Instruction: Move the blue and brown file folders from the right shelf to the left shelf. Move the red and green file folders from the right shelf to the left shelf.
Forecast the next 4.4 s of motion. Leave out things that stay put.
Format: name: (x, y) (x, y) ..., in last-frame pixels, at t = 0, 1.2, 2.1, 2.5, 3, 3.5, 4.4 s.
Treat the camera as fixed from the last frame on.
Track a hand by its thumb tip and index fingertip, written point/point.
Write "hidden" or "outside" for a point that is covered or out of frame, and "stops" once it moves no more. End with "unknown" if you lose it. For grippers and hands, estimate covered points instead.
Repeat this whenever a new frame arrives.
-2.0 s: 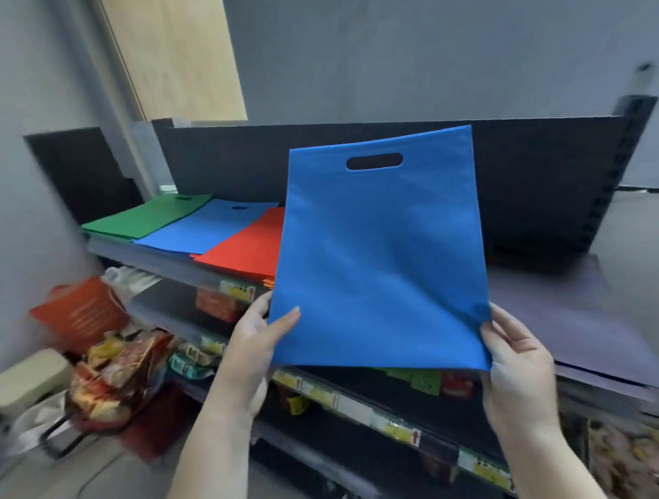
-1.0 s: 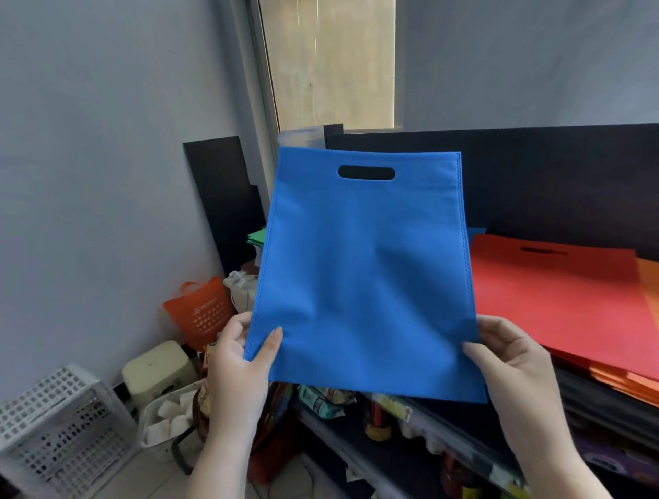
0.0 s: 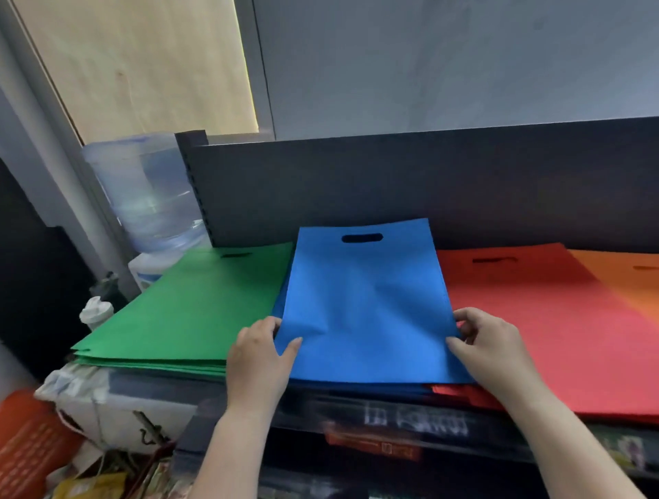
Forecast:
blue flat bag with cut-out handle: (369, 307) (464, 364) stops
left hand: (299, 333)/(283, 324) (578, 299)/(563, 260) unknown
right hand: (452, 341)/(443, 323) outside unknown

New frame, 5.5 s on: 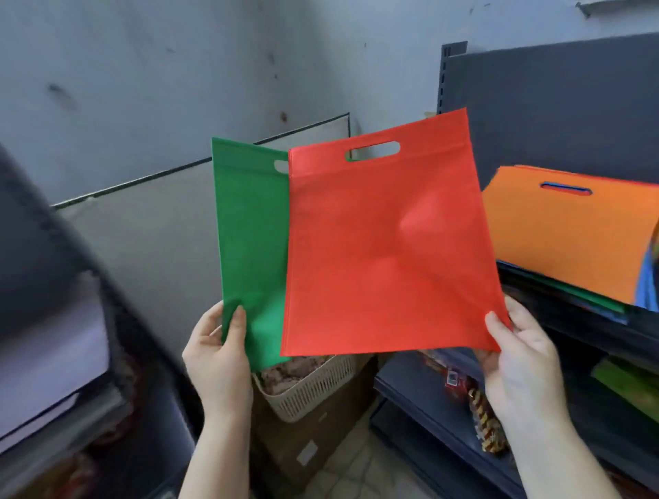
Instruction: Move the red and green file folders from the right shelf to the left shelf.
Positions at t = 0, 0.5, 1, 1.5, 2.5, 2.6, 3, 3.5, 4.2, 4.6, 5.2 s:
red flat bag with cut-out handle: (389, 245) (138, 336) outside outside outside outside outside outside outside stops
green flat bag with cut-out handle: (257, 252) outside hidden hidden hidden hidden hidden hidden hidden hidden hidden

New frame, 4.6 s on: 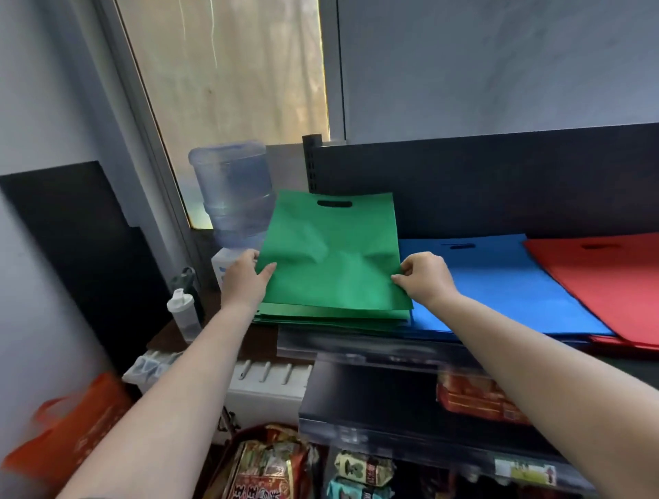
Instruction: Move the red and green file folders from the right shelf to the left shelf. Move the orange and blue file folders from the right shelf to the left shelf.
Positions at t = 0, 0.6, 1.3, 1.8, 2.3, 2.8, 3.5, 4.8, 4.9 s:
green flat bag with cut-out handle: (332, 253) (335, 281) stops
left hand: (273, 262)/(259, 258) (369, 247)/(355, 232) outside outside unknown
right hand: (395, 275)/(405, 277) (444, 262)/(457, 240) outside unknown

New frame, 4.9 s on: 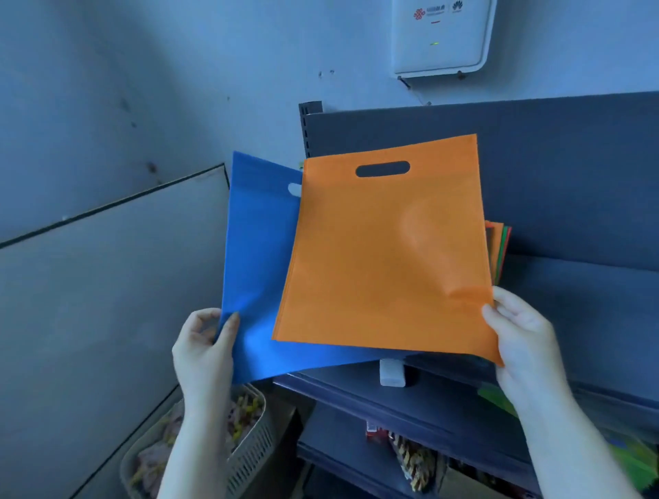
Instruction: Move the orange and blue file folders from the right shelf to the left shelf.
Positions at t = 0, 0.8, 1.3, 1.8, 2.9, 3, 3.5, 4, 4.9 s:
blue flat bag with cut-out handle: (263, 268) outside hidden hidden hidden hidden hidden hidden hidden

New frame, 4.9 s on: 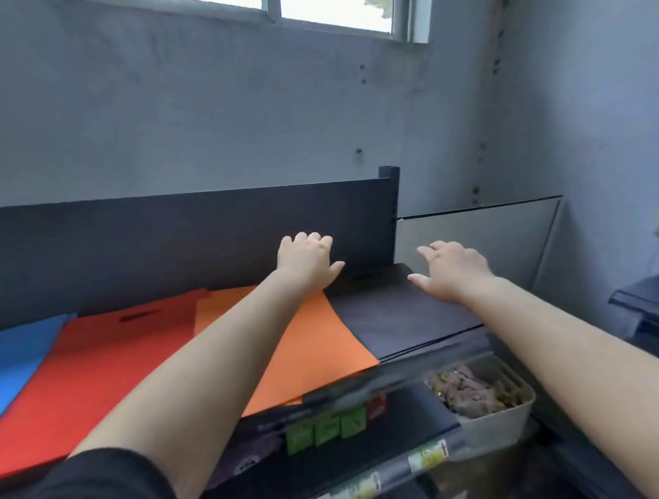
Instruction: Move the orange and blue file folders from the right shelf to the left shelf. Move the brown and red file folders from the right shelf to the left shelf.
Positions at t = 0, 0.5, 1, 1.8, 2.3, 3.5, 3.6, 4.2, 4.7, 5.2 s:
brown flat bag with cut-out handle: hidden outside outside outside outside outside (640, 218) (442, 246) (405, 307) (416, 314)
red flat bag with cut-out handle: hidden outside outside outside outside (627, 191) (585, 192) (361, 234) (314, 287) (243, 275)
left hand: (342, 258)/(326, 241) (592, 278)/(569, 254) outside outside outside (580, 229)/(579, 222) (542, 230)/(540, 225) (331, 266)/(323, 262) (268, 304)/(259, 295) (168, 294)/(157, 288)
right hand: (406, 269)/(420, 249) outside outside outside outside outside outside (505, 273)/(498, 261) (477, 300)/(465, 299) (324, 308)/(322, 297)

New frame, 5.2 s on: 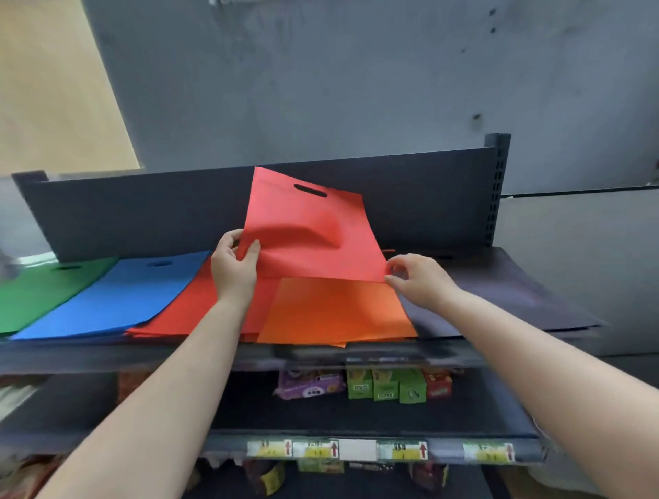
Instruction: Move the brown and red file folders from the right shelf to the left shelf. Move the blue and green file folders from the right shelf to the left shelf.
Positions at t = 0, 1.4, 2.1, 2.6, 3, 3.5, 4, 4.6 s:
red flat bag with cut-out handle: (309, 231) (206, 290) hidden hidden hidden hidden hidden hidden
left hand: (256, 239)/(250, 234) (324, 250)/(316, 232) outside outside outside outside outside outside
right hand: (382, 274)/(385, 264) (385, 262)/(402, 242) outside unknown

